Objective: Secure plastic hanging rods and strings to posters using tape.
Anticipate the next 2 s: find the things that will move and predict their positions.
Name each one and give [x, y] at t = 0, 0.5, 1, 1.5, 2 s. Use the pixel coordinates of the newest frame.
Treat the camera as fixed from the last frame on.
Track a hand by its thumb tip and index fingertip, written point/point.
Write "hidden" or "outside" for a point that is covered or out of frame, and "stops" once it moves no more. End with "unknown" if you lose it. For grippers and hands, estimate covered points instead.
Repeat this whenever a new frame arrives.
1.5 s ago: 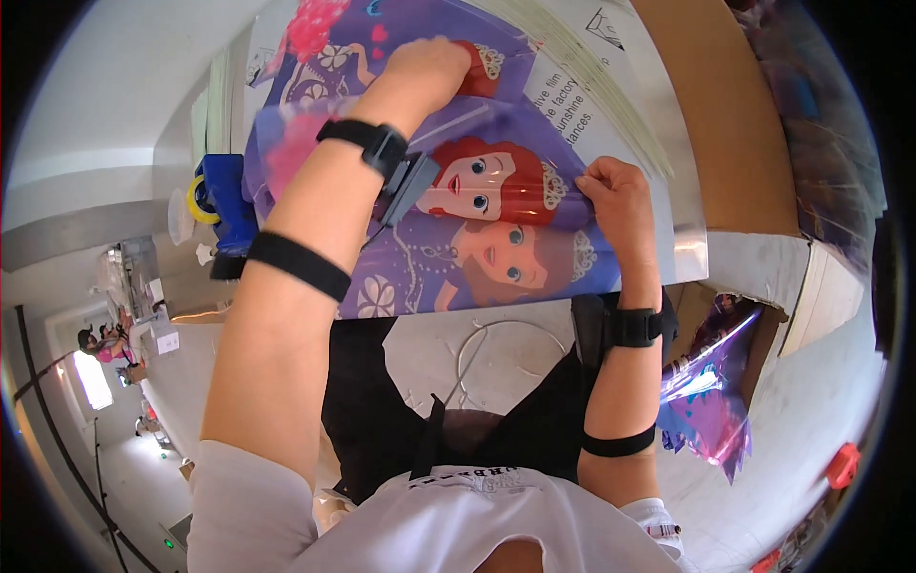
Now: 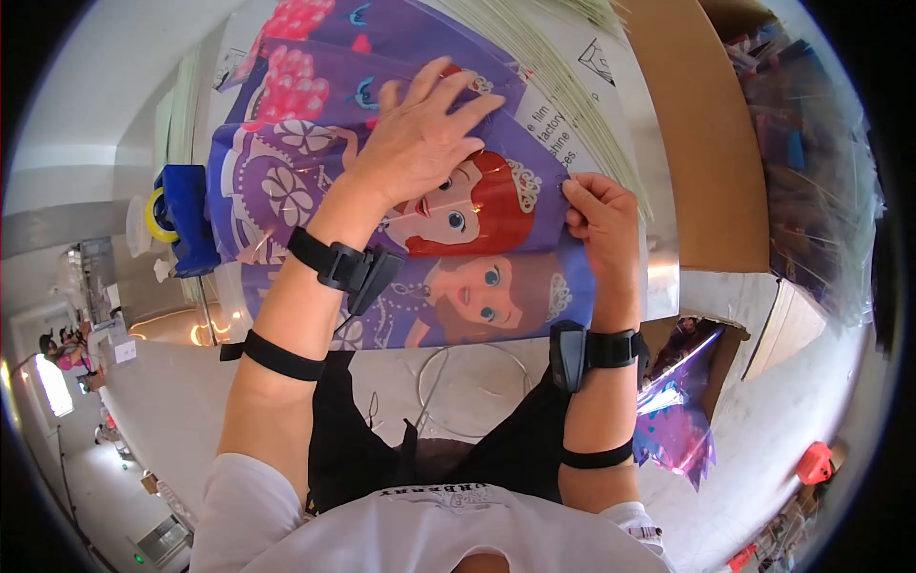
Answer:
purple princess poster: [389, 218] [409, 189] [409, 190] [415, 215] [416, 200]
left hand: [468, 147]/[489, 99] [558, 179]/[560, 174] [561, 166]/[548, 170] [381, 209]/[373, 204] [182, 252]/[175, 259]
right hand: [568, 183]/[563, 179] [560, 187]/[562, 191] [555, 193]/[558, 197] [587, 172]/[583, 182] [596, 172]/[593, 176]

